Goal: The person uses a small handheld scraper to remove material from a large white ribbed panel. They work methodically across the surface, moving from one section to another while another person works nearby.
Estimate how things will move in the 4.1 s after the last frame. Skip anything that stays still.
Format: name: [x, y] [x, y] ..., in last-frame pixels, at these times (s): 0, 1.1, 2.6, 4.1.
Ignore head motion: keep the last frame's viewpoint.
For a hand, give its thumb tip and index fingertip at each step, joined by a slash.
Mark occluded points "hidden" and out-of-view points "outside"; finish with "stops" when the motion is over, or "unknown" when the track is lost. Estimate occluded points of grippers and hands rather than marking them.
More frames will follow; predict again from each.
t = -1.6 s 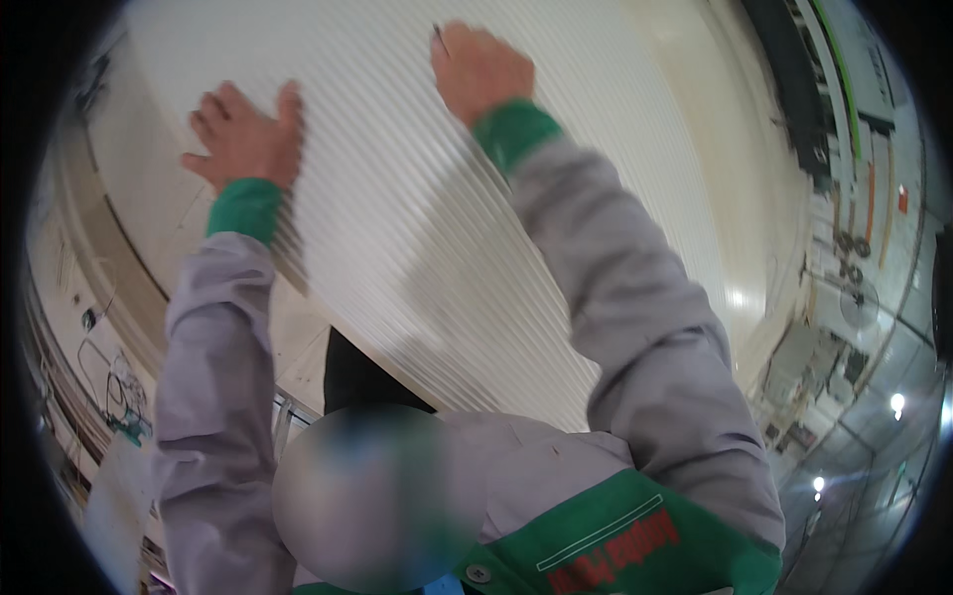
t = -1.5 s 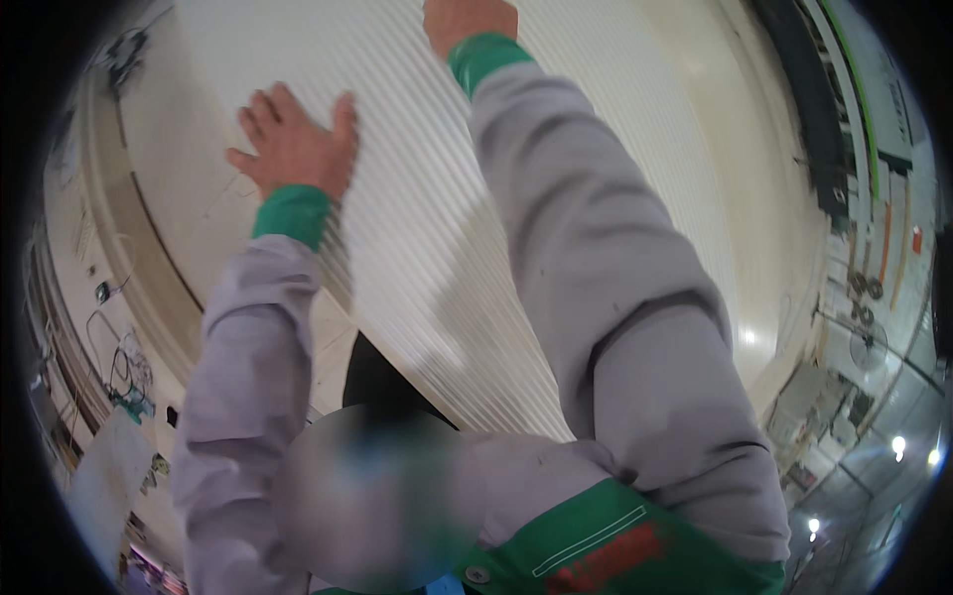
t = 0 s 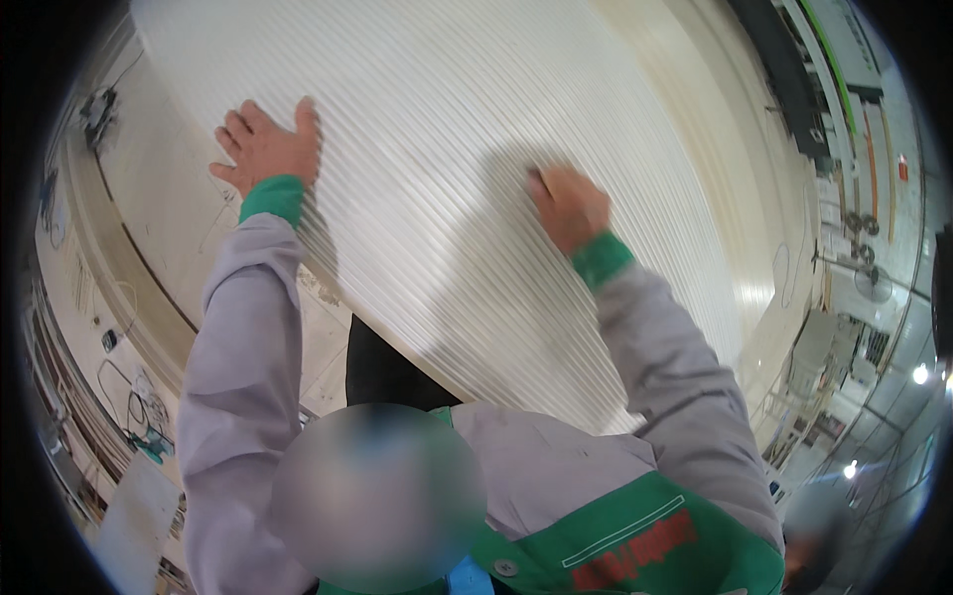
small dark scraper: [535, 174] [525, 150] outside hidden
right hand: [533, 181]/[543, 188] [523, 157]/[539, 171] outside outside

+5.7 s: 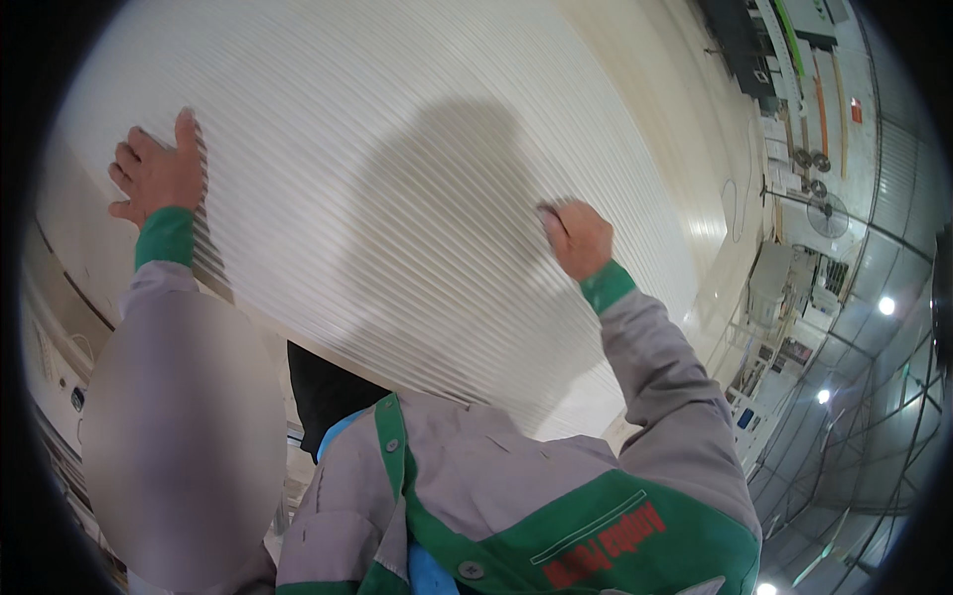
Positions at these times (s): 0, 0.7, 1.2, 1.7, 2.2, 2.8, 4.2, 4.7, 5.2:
small dark scraper: [546, 210] [543, 190] [366, 20] [540, 193] [359, 29] [615, 306] [604, 277] [489, 138] [599, 277]
right hand: [546, 215]/[558, 221] [539, 197]/[545, 199] [364, 32]/[386, 35] [532, 199]/[541, 201] [358, 39]/[375, 43] [616, 314]/[622, 312] [597, 273]/[599, 269] [497, 155]/[506, 158] [592, 279]/[594, 283]

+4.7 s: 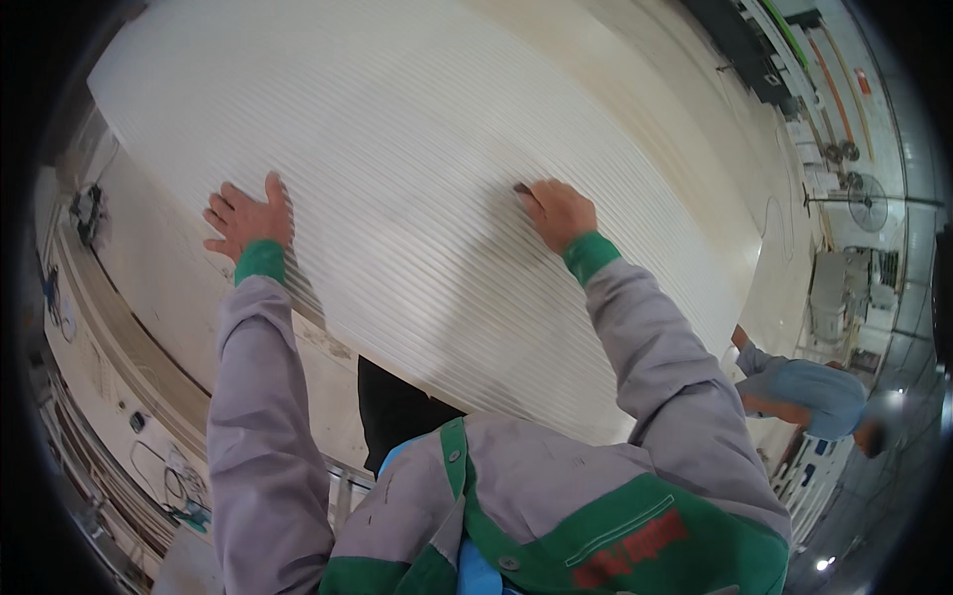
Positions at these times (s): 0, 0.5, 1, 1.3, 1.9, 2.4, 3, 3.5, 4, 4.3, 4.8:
small dark scraper: [523, 189] [640, 302] [415, 173] [377, 82] [481, 141] [662, 299] [370, 68] [659, 301] [434, 119] [330, 55] [417, 103]
right hand: [531, 202]/[540, 204] [633, 304]/[637, 308] [468, 267]/[485, 248] [605, 364]/[620, 376] [592, 364]/[608, 378] [585, 357]/[604, 371] [588, 360]/[605, 373] [583, 362]/[603, 373] [589, 366]/[608, 376] [594, 365]/[611, 376] [597, 366]/[613, 379]

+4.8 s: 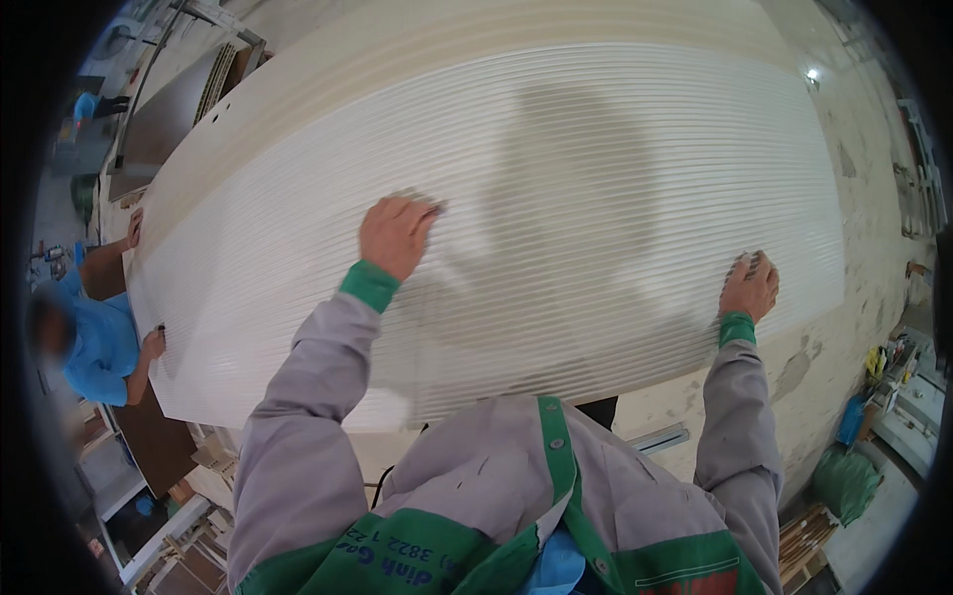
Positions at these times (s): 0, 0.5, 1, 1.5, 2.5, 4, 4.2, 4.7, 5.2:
small dark scraper: [435, 210] [584, 181] [342, 240] [537, 177] [333, 240] [351, 228] [363, 220] [625, 155] [694, 146]
left hand: [433, 217]/[430, 208] [567, 185]/[564, 179] [341, 244]/[340, 236] [535, 183]/[533, 175] [341, 238]/[342, 228] [350, 233]/[349, 225] [363, 224]/[362, 216] [621, 162]/[616, 155] [685, 147]/[676, 148]

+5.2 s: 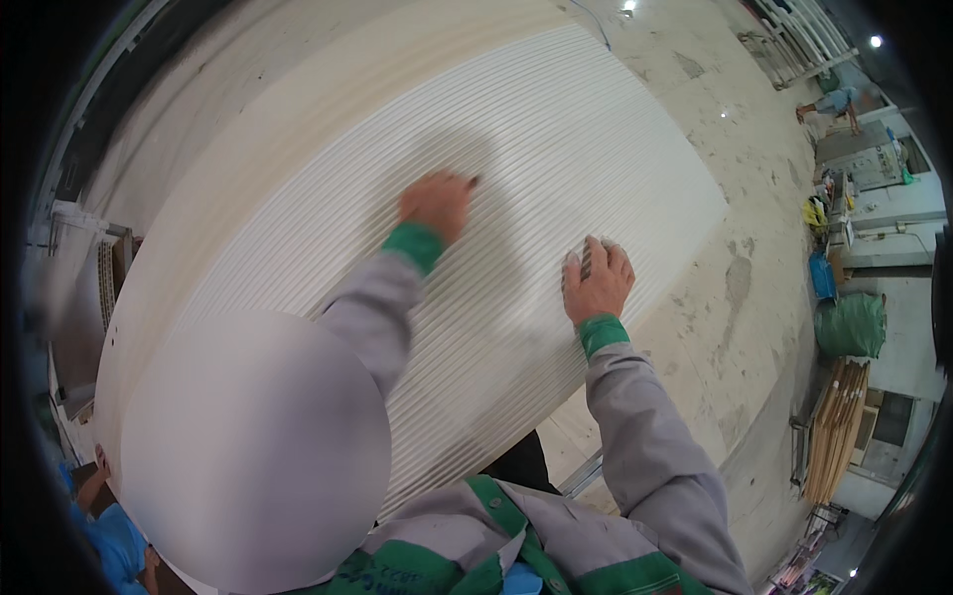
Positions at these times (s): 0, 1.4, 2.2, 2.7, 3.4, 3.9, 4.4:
small dark scraper: [474, 181] [304, 336] [242, 404] [239, 400] [526, 141] [231, 410] [454, 193]
left hand: [464, 190]/[458, 194] [301, 346]/[300, 336] [244, 411]/[241, 404] [241, 405]/[238, 398] [515, 153]/[510, 154] [235, 407]/[231, 398] [449, 200]/[444, 202]
right hand: [572, 260]/[592, 240] [581, 261]/[600, 241] [593, 255]/[612, 234] [591, 255]/[611, 235] [580, 265]/[600, 244] stops

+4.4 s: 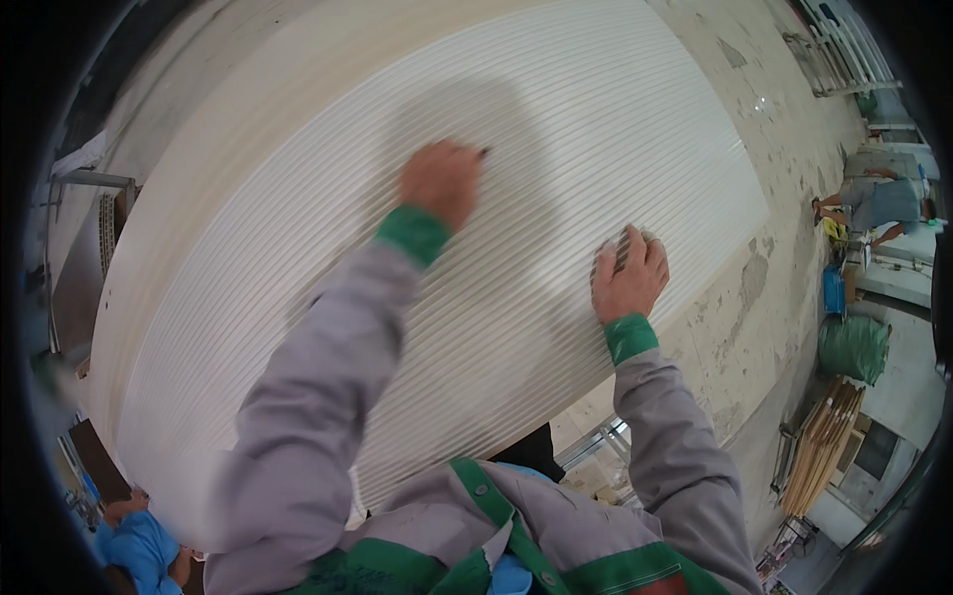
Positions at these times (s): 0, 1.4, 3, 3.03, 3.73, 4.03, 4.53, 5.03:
small dark scraper: [482, 153] [209, 378] [218, 359] [220, 357] [552, 110] [314, 273] [213, 373] [386, 199]
left hand: [476, 161]/[470, 162] [212, 384]/[207, 377] [222, 355]/[219, 347] [222, 355]/[218, 347] [540, 116]/[533, 116] [313, 280]/[311, 278] [214, 376]/[210, 371] [384, 208]/[378, 203]
right hand: [608, 250]/[633, 229] [625, 236]/[646, 219] [599, 247]/[622, 230] [599, 247]/[622, 230] [616, 246]/[638, 226] [619, 243]/[641, 223] [627, 239]/[648, 222] [618, 246]/[641, 226]

